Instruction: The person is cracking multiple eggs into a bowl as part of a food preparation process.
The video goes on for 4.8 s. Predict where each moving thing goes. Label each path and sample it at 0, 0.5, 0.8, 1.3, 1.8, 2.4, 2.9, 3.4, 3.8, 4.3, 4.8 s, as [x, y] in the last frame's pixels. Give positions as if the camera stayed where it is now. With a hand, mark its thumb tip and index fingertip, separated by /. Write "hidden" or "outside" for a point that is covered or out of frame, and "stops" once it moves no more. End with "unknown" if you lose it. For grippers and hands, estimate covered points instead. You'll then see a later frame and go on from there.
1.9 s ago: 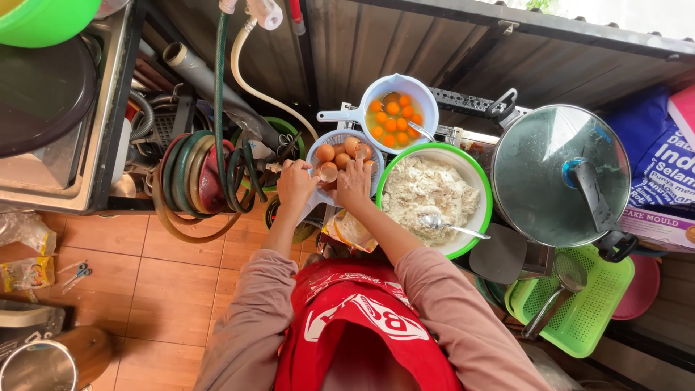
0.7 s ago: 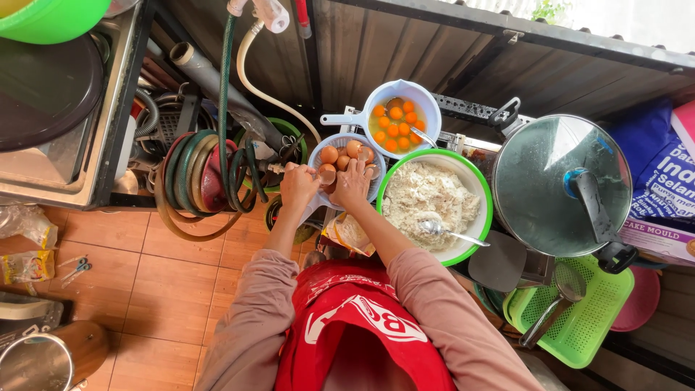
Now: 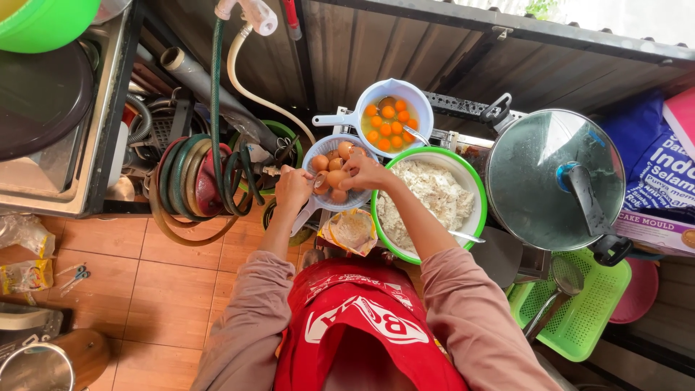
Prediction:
brown egg: hidden [333, 149] [367, 131] [378, 128] hidden hidden hidden hidden hidden hidden hidden
brown egg: [337, 178] [370, 138] [397, 107] [404, 106] [403, 118] [396, 120] [390, 125] stops
left hand: [310, 185]/[312, 180] [332, 133]/[342, 132] [363, 113]/[378, 116] [375, 110]/[385, 116] [390, 116]/[388, 110] [399, 126]/[387, 120] [390, 129]/[379, 126] [388, 130]/[378, 127] [385, 130]/[377, 127] [385, 131]/[377, 127] [384, 130]/[377, 121]
right hand: [339, 188]/[340, 170] [369, 150]/[368, 129] [392, 118]/[400, 89] [399, 114]/[409, 89] [409, 111]/[407, 113] [396, 125]/[400, 109] [391, 128]/[393, 110] [388, 131]/[393, 114] [388, 132]/[392, 116] [390, 134]/[391, 113] [398, 134]/[391, 115]

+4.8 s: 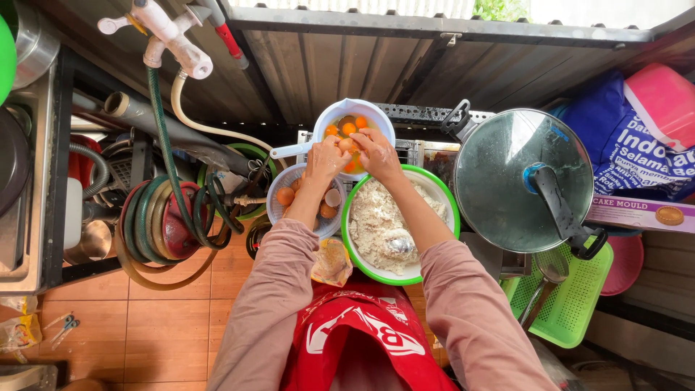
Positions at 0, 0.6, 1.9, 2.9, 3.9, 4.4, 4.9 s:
brown egg: hidden hidden hidden hidden hidden [285, 183] [334, 153]
brown egg: [347, 144] [347, 129] hidden hidden hidden hidden hidden
brown egg: [286, 195] hidden hidden hidden [283, 200] [316, 167] [351, 141]
left hand: [346, 153]/[339, 143] [350, 141]/[341, 123] [279, 205]/[267, 203] [272, 211]/[268, 207] [275, 210]/[271, 209] [277, 165]/[293, 168] [328, 135]/[340, 140]
right hand: [362, 154]/[351, 136] [369, 133]/[356, 119] [287, 204]/[290, 189] [284, 211]/[288, 201] [289, 212]/[287, 192] [321, 171]/[315, 155] [347, 149]/[351, 123]

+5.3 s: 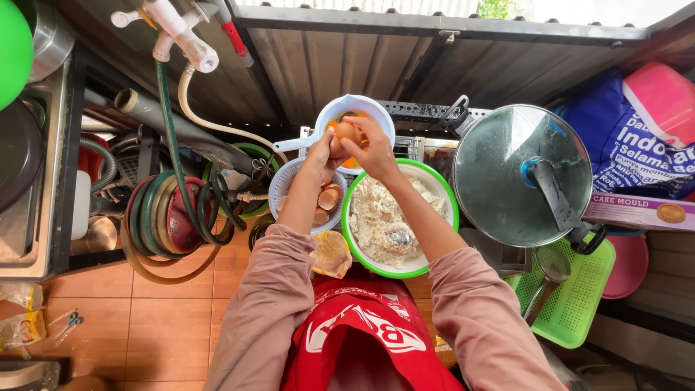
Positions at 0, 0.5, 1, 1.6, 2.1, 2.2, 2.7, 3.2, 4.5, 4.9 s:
brown egg: [336, 146] hidden hidden hidden hidden hidden hidden hidden [301, 185] [294, 179]
left hand: [332, 127]/[341, 133] [354, 146]/[347, 130] [355, 147]/[342, 140] [348, 149]/[337, 145] [346, 152]/[336, 146] [346, 152]/[337, 145] [342, 152]/[337, 137] [336, 140]/[335, 120] [305, 194]/[297, 178] [295, 181]/[289, 170]
right hand: [340, 139]/[345, 115] [356, 132]/[359, 132] [350, 147]/[351, 129] [346, 150]/[349, 133] [350, 152]/[350, 134] [350, 151]/[348, 133] [359, 148]/[348, 129] [361, 135]/[346, 121] [331, 184]/[325, 173] [371, 157]/[368, 149]

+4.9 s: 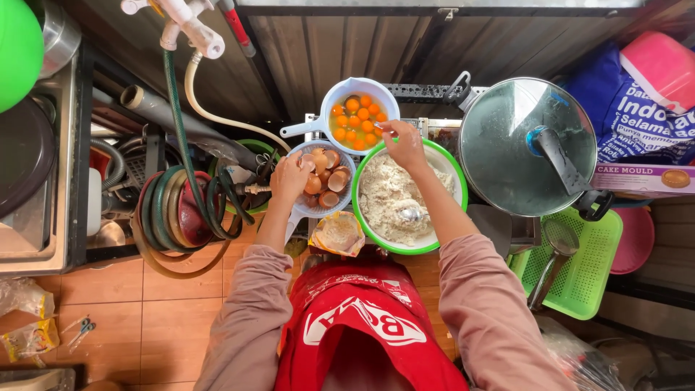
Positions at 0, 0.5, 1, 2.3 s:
brown egg: [306, 162] [325, 158] [353, 154] [408, 119]
left hand: [307, 163]/[300, 154] [320, 147]/[330, 138] [341, 145]/[347, 139] [329, 148]/[325, 127]
right hand: [381, 135]/[378, 127] [378, 146]/[375, 136] [348, 162]/[351, 142] [401, 120]/[407, 109]

